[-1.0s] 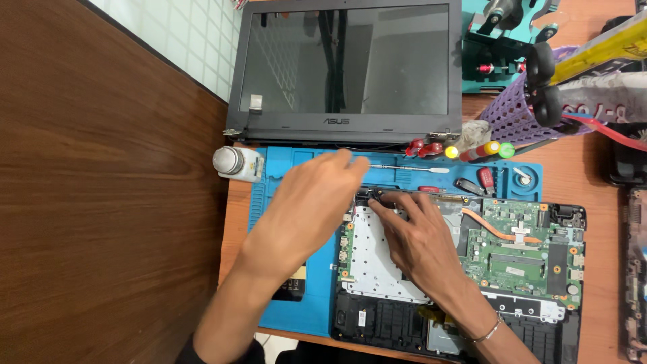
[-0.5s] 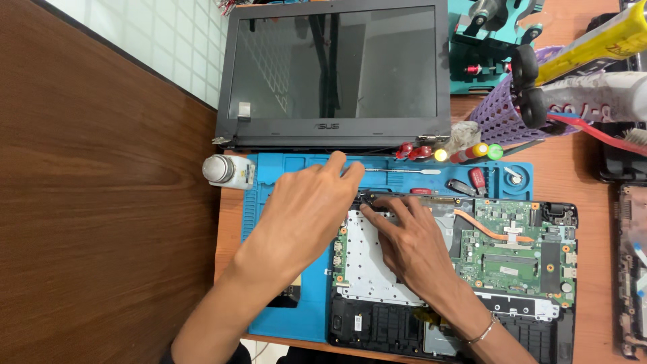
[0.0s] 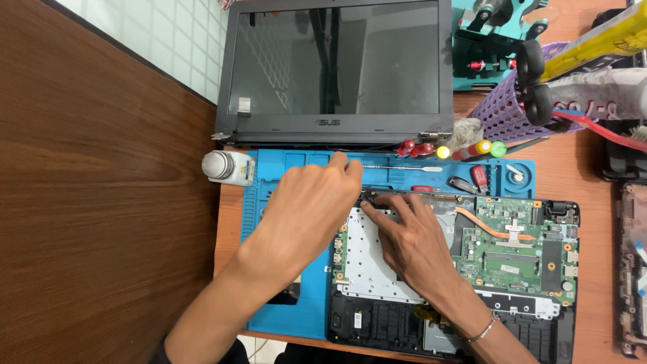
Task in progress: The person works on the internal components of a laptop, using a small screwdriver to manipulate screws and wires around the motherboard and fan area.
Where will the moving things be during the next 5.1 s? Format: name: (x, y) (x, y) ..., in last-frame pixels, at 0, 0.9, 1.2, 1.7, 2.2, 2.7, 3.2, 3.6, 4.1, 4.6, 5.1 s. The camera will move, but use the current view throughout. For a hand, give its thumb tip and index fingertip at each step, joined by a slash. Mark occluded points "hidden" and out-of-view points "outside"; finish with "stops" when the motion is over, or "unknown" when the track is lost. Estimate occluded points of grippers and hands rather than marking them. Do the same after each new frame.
left hand: (330, 192)/(333, 185) (322, 191)/(327, 182) (325, 192)/(328, 187) (325, 196)/(330, 191) (321, 190)/(322, 188) (317, 200)/(315, 200) (325, 189)/(322, 190) (320, 194)/(323, 191) (326, 209)/(338, 188) (332, 197)/(333, 188) (327, 209)/(333, 188)

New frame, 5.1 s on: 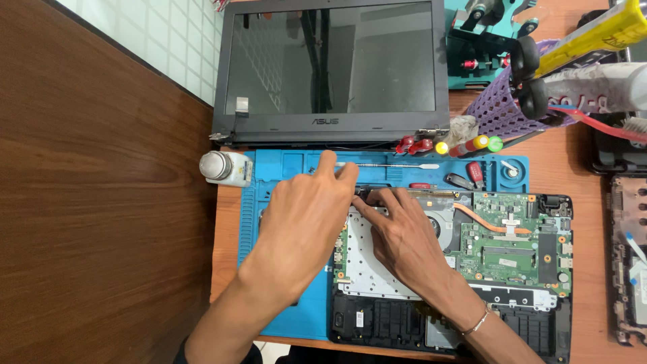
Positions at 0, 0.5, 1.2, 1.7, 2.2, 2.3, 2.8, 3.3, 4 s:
small neon green screwdriver: hidden hidden hidden hidden (283, 191) (272, 190) (255, 183) (236, 180) (257, 196)
left hand: (326, 205)/(331, 184) (326, 200)/(328, 185) (350, 182)/(327, 184) (321, 194)/(317, 191) (282, 194)/(272, 190) (273, 191)/(264, 186) (258, 183)/(248, 185) (239, 177)/(235, 177) (266, 187)/(256, 196)
right hand: (380, 233)/(356, 197) (379, 232)/(354, 195) (382, 227)/(356, 196) (382, 228)/(356, 198) (356, 214)/(354, 196) (346, 210)/(346, 190) (327, 199)/(329, 174) (333, 203)/(344, 183) (341, 206)/(343, 183)

